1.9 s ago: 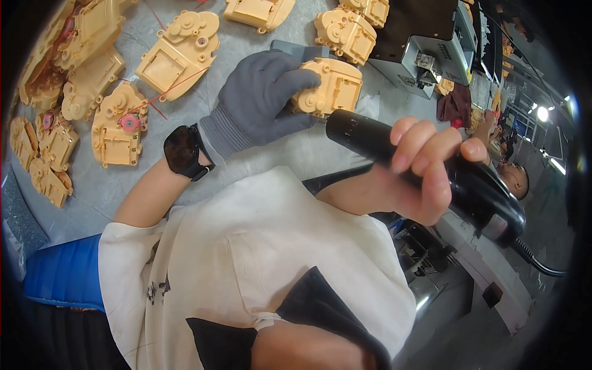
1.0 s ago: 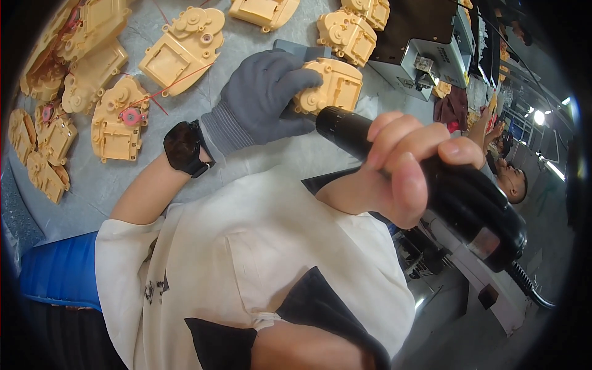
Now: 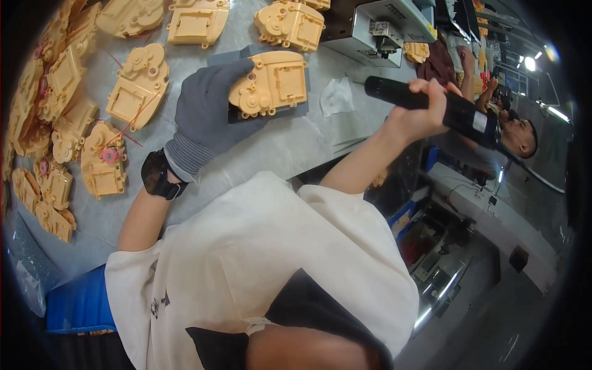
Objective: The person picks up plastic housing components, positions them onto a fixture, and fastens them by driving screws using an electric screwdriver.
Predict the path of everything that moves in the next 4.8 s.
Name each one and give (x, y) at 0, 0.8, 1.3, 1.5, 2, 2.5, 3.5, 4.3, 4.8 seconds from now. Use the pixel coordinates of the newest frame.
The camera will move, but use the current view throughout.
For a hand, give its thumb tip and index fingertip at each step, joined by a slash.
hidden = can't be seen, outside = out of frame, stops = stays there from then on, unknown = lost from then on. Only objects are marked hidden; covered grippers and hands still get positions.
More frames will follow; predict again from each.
black electric screwdriver: (433, 105) (382, 118) (383, 119) (380, 121) (382, 119) (381, 115) (373, 125) (406, 61) (387, 43)
left hand: (259, 112)/(252, 62) (255, 122)/(245, 97) (248, 113)/(240, 97) (251, 112)/(240, 99) (250, 112)/(239, 97) (249, 110)/(236, 98) (247, 106)/(228, 97) (262, 109)/(233, 56) (263, 110)/(234, 55)
right hand: (432, 86)/(451, 87) (422, 120)/(457, 59) (429, 125)/(465, 73) (422, 126)/(460, 68) (426, 127)/(462, 69) (418, 118)/(459, 56) (387, 118)/(451, 45) (398, 29)/outside (360, 13)/outside

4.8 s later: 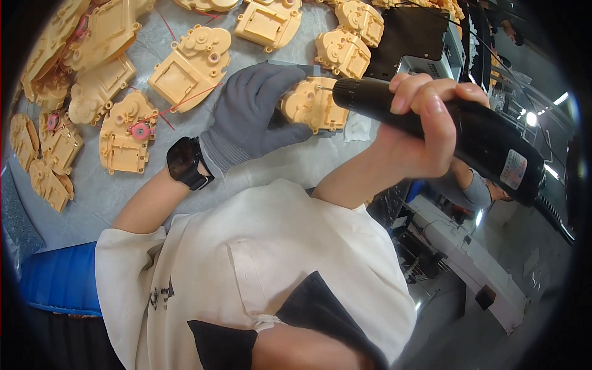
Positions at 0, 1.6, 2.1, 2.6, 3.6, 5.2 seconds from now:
black electric screwdriver: (442, 125) (465, 181) (470, 191) (463, 181) (458, 168) (419, 123)
tan plastic gearbox housing: (129, 132) (129, 132) (105, 158) (320, 97) (333, 118) (322, 105)
right hand: (435, 98)/(471, 78) (489, 193)/(496, 187) (493, 211)/(497, 207) (490, 210)/(490, 206) (460, 148)/(473, 148) (441, 122)/(458, 107)

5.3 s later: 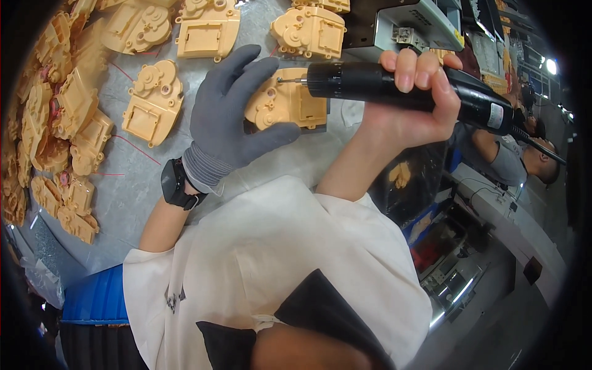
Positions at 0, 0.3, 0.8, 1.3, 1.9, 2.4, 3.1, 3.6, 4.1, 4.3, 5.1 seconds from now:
black electric screwdriver: (412, 91) (408, 89) (410, 90) (419, 108) (421, 111) (422, 110) (433, 121) (423, 103) (405, 69) (409, 57) (475, 159)
left hand: (290, 127)/(273, 61) (286, 130)/(274, 69) (291, 131)/(281, 65) (269, 104)/(271, 80) (268, 113)/(269, 92) (271, 110)/(269, 92) (264, 133)/(249, 65) (273, 133)/(254, 76) (277, 136)/(264, 78) (272, 140)/(272, 85) (268, 136)/(263, 81)
right hand: (440, 82)/(459, 57) (436, 78)/(452, 52) (438, 81)/(454, 54) (470, 117)/(481, 82) (471, 119)/(482, 83) (471, 119)/(492, 86) (451, 115)/(491, 64) (412, 91)/(456, 18) (320, 36)/outside (343, 39)/outside (477, 136)/(514, 116)

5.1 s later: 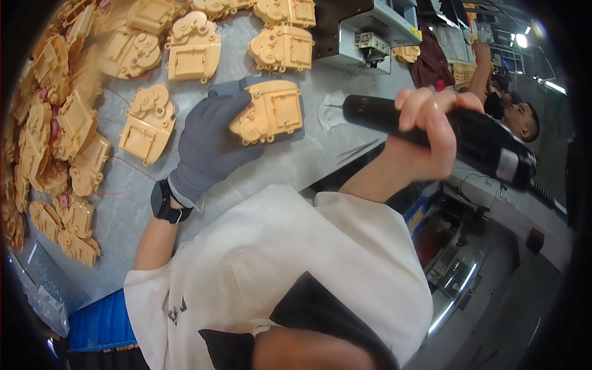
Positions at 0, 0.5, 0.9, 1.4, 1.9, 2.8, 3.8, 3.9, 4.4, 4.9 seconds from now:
black electric screwdriver: (439, 131) (371, 195) (343, 190) (360, 160) (446, 67) (398, 159) (433, 136) (448, 154) (419, 130) (406, 136)
tan plastic gearbox housing: (267, 112) (267, 108) (268, 109) (263, 109) (269, 111) (267, 109) (270, 109) (269, 110) (220, 101) hidden
gray plastic fixture plate: (259, 111) (259, 111) (259, 111) (259, 111) (259, 111) (259, 111) (259, 111) (259, 111) (245, 107) (245, 141)
left hand: (256, 146)/(247, 96) (252, 141)/(248, 93) (255, 143)/(249, 95) (253, 146)/(253, 101) (259, 149)/(245, 97) (263, 145)/(247, 89) (265, 126)/(240, 77) (264, 116)/(244, 72) (205, 95)/(191, 65) unknown
right hand: (436, 111)/(469, 87) (328, 183)/(400, 147) (282, 169)/(338, 139) (313, 170)/(360, 96) (438, 43)/(459, 41) (377, 154)/(416, 111) (455, 136)/(466, 116) (471, 154)/(479, 139) (441, 130)/(450, 108) (405, 132)/(424, 98)

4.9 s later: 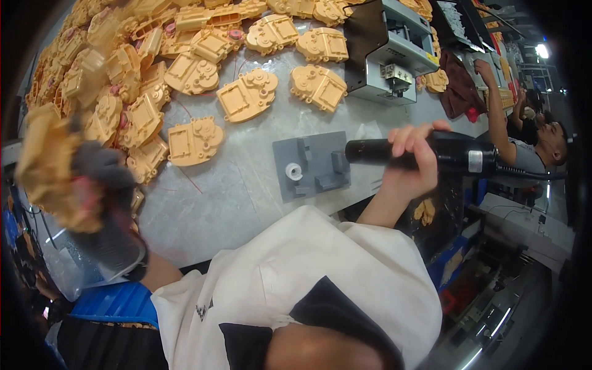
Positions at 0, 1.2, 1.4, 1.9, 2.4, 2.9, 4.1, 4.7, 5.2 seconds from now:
black electric screwdriver: (424, 154) (395, 147) (393, 144) (391, 146) (393, 146) (386, 139) (464, 96) (400, 164) (375, 160)
tan plastic gearbox housing: (195, 142) (257, 164) (294, 137) (288, 107) (285, 90) (278, 155) (287, 146) (299, 139) (301, 140)
left hand: (52, 159)/(78, 112) (248, 176)/(233, 122) (272, 167)/(266, 135) (292, 135)/(289, 97) (289, 118)/(297, 88) (260, 157)/(255, 128) (291, 171)/(270, 120) (295, 165)/(286, 114) (296, 166)/(286, 117)
right hand: (422, 149)/(439, 119) (382, 138)/(400, 111) (382, 132)/(396, 107) (380, 138)/(393, 112) (381, 137)/(395, 113) (379, 128)/(391, 107) (455, 71)/(470, 66) (389, 163)/(424, 125) (355, 156)/(390, 126)

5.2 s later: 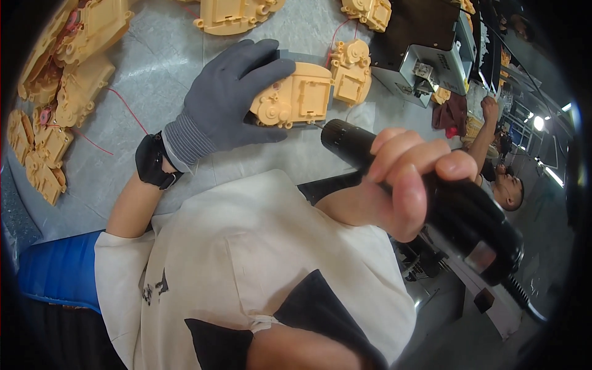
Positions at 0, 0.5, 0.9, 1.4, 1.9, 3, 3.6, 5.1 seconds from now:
black electric screwdriver: (426, 190) (438, 167) (491, 137) (421, 227) (375, 233) (482, 121) (457, 137) (408, 167)
left hand: (276, 125)/(290, 63) (268, 123)/(286, 61) (266, 128)/(285, 62) (269, 120)/(287, 60) (271, 119)/(289, 61) (266, 120)/(283, 61) (270, 122)/(282, 55) (287, 118)/(272, 44)
right hand: (402, 171)/(457, 161) (401, 165)/(451, 132) (493, 113)/(507, 122) (398, 252)/(488, 217) (326, 208)/(411, 187) (482, 100)/(500, 104) (453, 106)/(506, 65) (399, 143)/(428, 136)

